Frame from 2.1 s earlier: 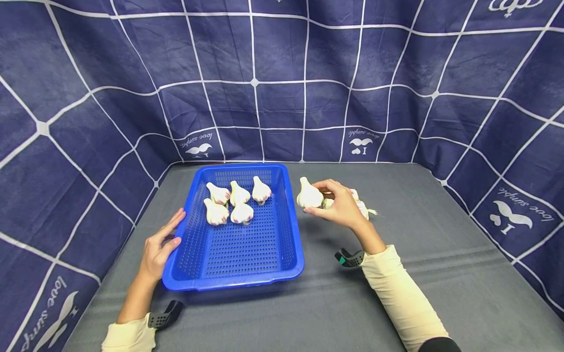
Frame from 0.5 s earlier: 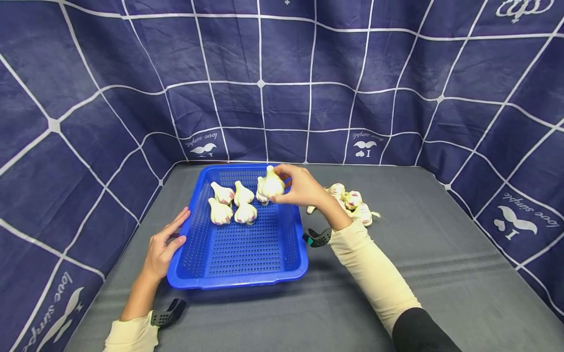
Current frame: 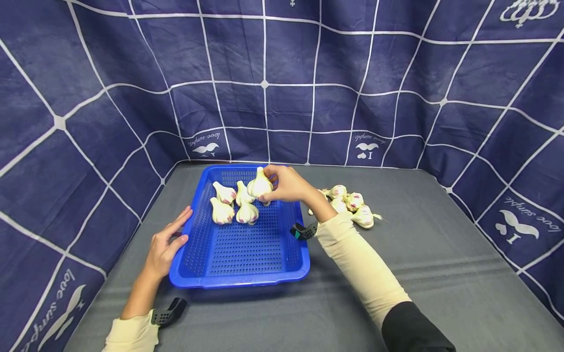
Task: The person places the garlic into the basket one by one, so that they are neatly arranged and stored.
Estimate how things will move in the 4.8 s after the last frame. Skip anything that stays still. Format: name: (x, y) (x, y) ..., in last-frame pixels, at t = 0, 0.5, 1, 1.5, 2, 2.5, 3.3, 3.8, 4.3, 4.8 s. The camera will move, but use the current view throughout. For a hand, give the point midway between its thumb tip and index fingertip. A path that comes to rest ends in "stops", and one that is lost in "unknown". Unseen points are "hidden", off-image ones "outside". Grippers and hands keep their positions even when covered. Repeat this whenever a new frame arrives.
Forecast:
white garlic bulb: (260, 187) (261, 197) (262, 202) (264, 206) (263, 207) (263, 211) (266, 215) stops
right hand: (257, 190) (259, 201) (259, 206) (262, 210) (262, 211) (261, 212) (261, 212) (259, 210) (260, 201) (268, 197)

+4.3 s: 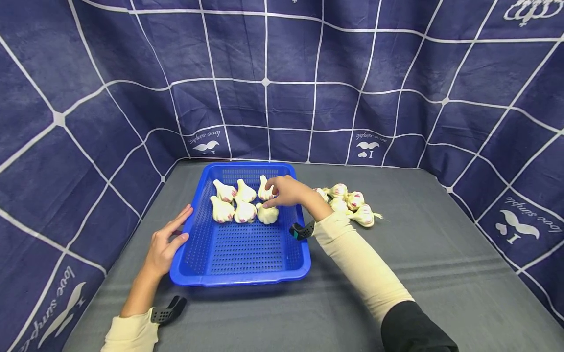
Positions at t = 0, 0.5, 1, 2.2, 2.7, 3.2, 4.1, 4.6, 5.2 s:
right hand: (261, 200) (269, 195) (286, 193) (324, 197) (341, 202) (358, 209) (360, 217) (363, 218) (365, 220)

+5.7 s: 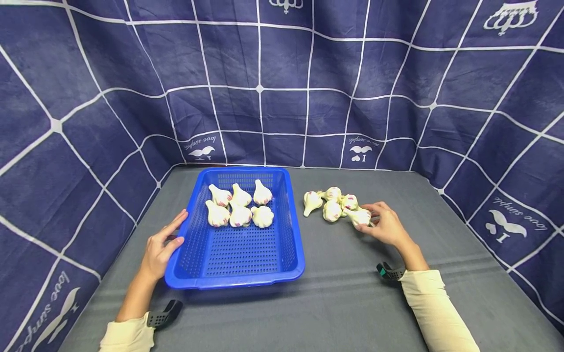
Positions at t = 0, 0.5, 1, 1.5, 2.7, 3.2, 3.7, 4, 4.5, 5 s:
white garlic bulb: (360, 218) (357, 219) (354, 215) (349, 211) (308, 196) (292, 194) (274, 192) (262, 193) (247, 193) (223, 198)
right hand: (359, 219) (356, 221) (353, 219) (348, 214) (307, 199) (290, 199) (273, 197) (260, 197) (246, 198) (220, 203)

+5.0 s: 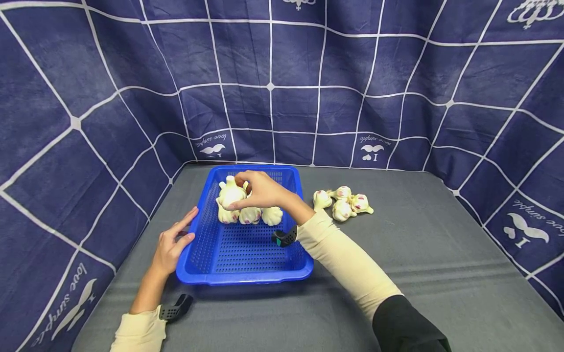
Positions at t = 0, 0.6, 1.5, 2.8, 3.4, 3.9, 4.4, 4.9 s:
white garlic bulb: (232, 196) (223, 216) (222, 231) stops
right hand: (229, 200) (218, 220) (220, 235) (224, 202) (253, 189) (274, 190) (296, 190) (317, 194)

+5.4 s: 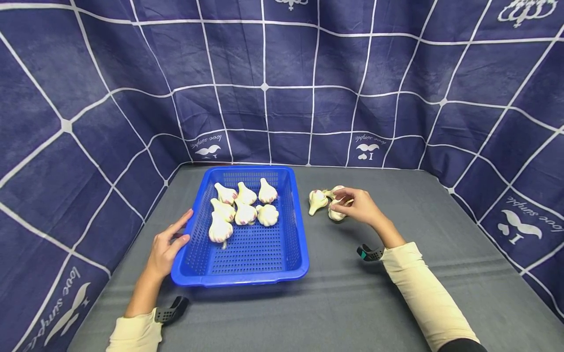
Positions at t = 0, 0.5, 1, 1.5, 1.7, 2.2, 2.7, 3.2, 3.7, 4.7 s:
white garlic bulb: (336, 212) (337, 210) (336, 210) (336, 213) (337, 214) (338, 211) (335, 209) (327, 205) (322, 204) (304, 196)
right hand: (331, 202) (337, 211) (336, 212) (336, 215) (336, 218) (335, 215) (331, 214) (321, 208) (314, 207) (299, 198)

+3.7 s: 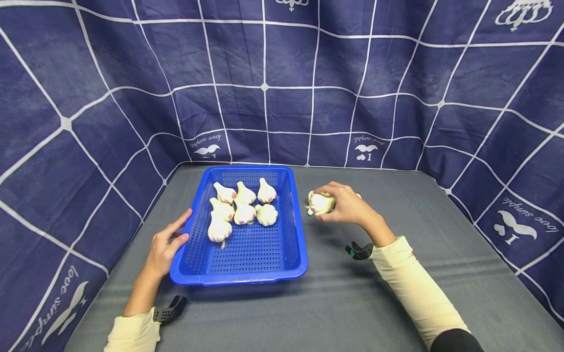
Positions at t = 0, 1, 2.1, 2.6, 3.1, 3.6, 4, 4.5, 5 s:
white garlic bulb: (322, 203) (305, 196) (255, 197) (240, 213) (240, 224) (241, 229) stops
right hand: (313, 207) (299, 198) (248, 199) (233, 215) (237, 228) (238, 234) (239, 234) (236, 224) (236, 216)

